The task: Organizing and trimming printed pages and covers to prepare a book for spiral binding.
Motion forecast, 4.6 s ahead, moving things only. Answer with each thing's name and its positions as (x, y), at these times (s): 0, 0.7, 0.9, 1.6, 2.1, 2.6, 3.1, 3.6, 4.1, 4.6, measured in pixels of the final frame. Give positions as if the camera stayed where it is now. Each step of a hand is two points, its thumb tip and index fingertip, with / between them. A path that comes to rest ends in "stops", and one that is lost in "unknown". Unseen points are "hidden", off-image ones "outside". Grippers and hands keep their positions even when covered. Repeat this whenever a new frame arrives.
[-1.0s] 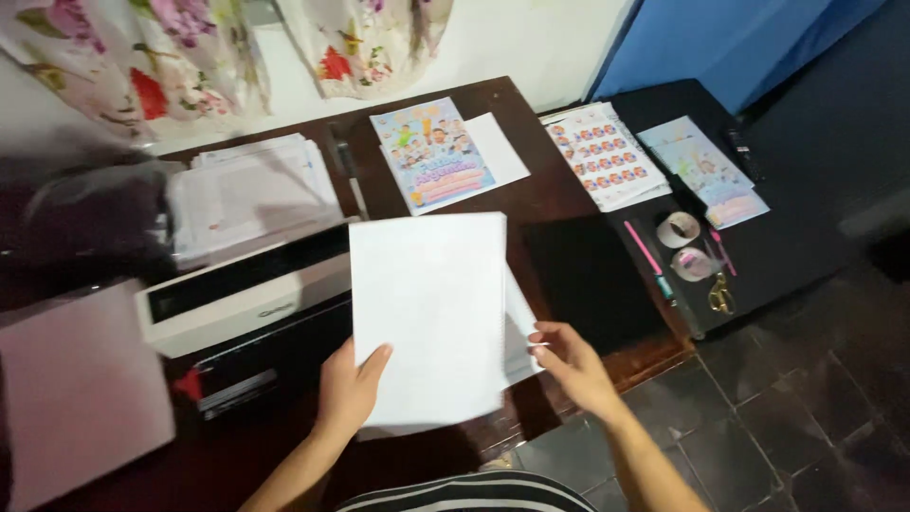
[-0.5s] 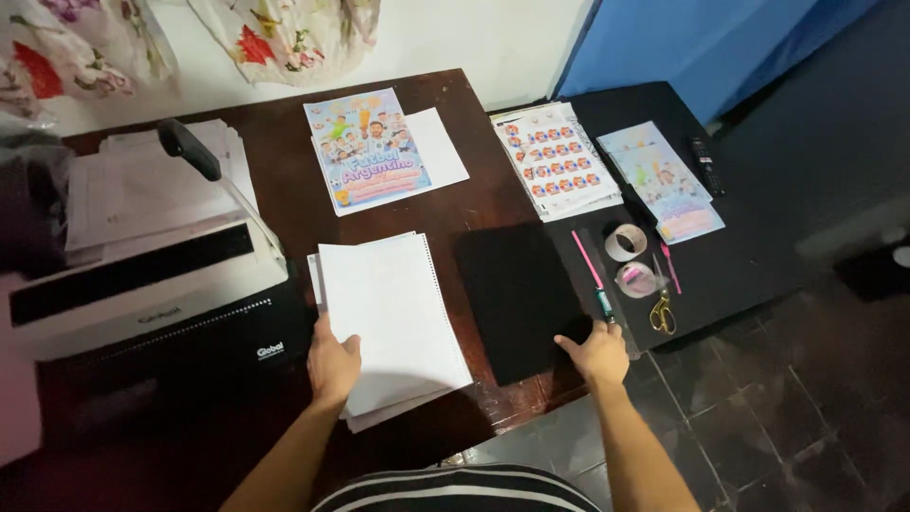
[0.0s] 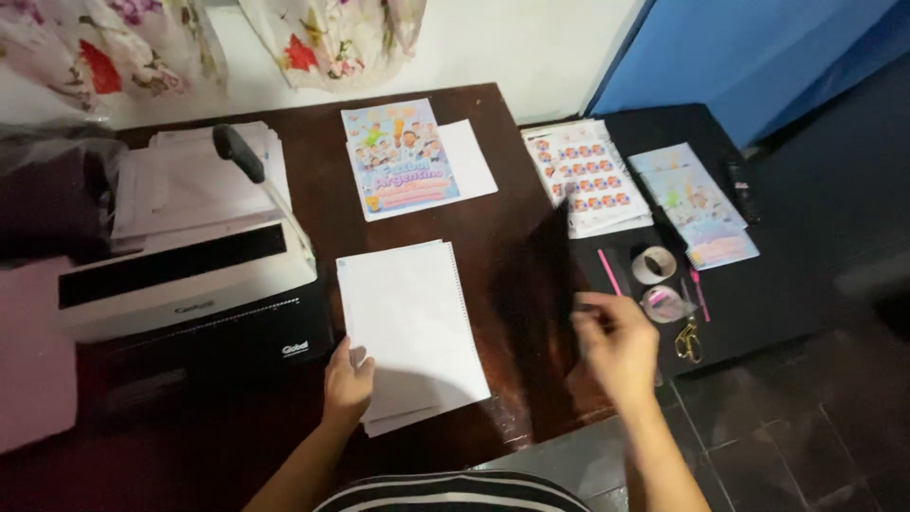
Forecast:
stack of punched pages with colorful printed cover: (409, 331) (409, 331) (389, 332) (444, 350) (462, 361) (489, 303) (476, 301) (471, 306) (412, 264) (252, 311)
black plastic cover sheet: (537, 306) (420, 331) (410, 327) hidden hidden hidden hidden hidden hidden hidden
left hand: (369, 359)/(345, 339) (370, 365)/(356, 342) (373, 364)/(360, 341) (315, 326)/(368, 335) (403, 373)/(403, 350) (419, 320)/(410, 302) (410, 301)/(399, 287) (406, 307)/(401, 293) (321, 311)/(310, 289) (99, 350)/(113, 331)
right hand: (577, 322)/(580, 305) (448, 322)/(483, 311) (443, 320)/(481, 312) (464, 392)/(449, 374) (534, 378)/(567, 341) (552, 297)/(547, 275) (523, 318)/(527, 310) (518, 323)/(522, 311) (478, 317)/(473, 297) (304, 363)/(308, 345)

